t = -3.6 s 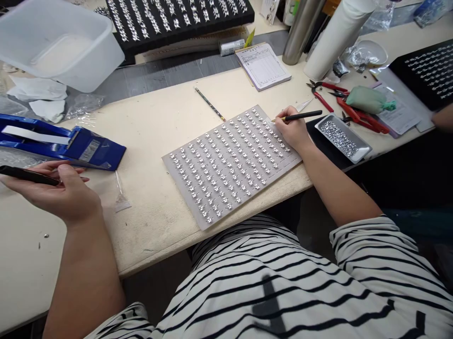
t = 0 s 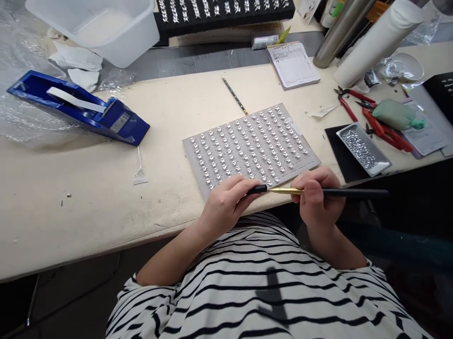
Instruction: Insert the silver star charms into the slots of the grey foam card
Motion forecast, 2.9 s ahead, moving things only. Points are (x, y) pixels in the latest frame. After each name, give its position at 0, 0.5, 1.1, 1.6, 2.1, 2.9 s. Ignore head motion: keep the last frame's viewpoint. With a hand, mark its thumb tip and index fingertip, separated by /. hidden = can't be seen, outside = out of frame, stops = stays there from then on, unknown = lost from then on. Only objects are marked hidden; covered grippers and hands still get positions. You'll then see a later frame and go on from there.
black pen with gold tip: (331, 192) (307, 228) (163, 93) (158, 102) stops
black pen cap: (255, 189) (264, 227) (150, 112) (153, 120) stops
small metal tray of rhinestones: (363, 150) (363, 150) (363, 150) (368, 145) (366, 147) (283, 217)
left hand: (258, 195)/(264, 185) (271, 231)/(273, 224) (165, 125)/(149, 97) unknown
right hand: (304, 183)/(297, 191) (274, 220)/(252, 194) (304, 184)/(314, 160) (363, 160)/(399, 141) (352, 165)/(385, 138) (287, 249)/(279, 196)

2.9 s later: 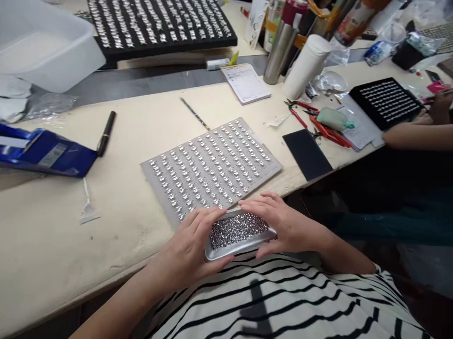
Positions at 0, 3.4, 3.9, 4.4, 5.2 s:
small metal tray of rhinestones: (239, 232) (126, 181) (122, 182) (116, 182) (117, 183)
patterned rhinestone picker pencil: (195, 114) hidden hidden hidden (182, 160)
left hand: (229, 253)/(226, 213) (164, 214)/(149, 188) (164, 215)/(146, 188) (161, 213)/(142, 187) (160, 212)/(143, 187)

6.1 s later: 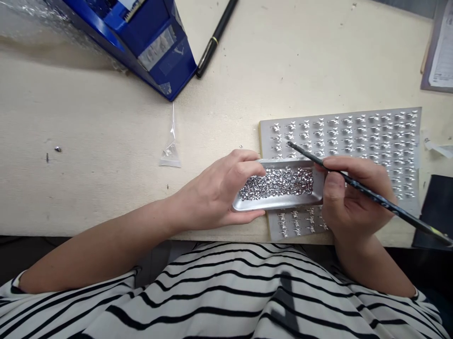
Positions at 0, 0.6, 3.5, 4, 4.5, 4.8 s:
patterned rhinestone picker pencil: (368, 192) (356, 192) hidden hidden hidden (362, 192)
left hand: (260, 210)/(269, 176) (260, 209)/(269, 176) (259, 210)/(267, 172) (260, 210)/(268, 173) (260, 218)/(272, 185) (259, 218)/(270, 184)
right hand: (324, 177)/(330, 161) (320, 179)/(315, 168) unknown

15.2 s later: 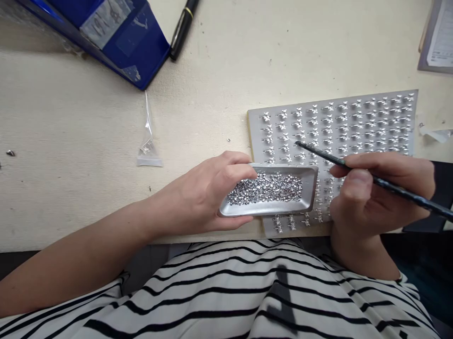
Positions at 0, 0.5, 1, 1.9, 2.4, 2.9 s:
patterned rhinestone picker pencil: (374, 179) (372, 179) (372, 179) (368, 213) (370, 197) (371, 181)
right hand: (351, 171)/(347, 156) (346, 168)/(342, 159) (346, 169)/(338, 161) (372, 215)/(351, 219) unknown

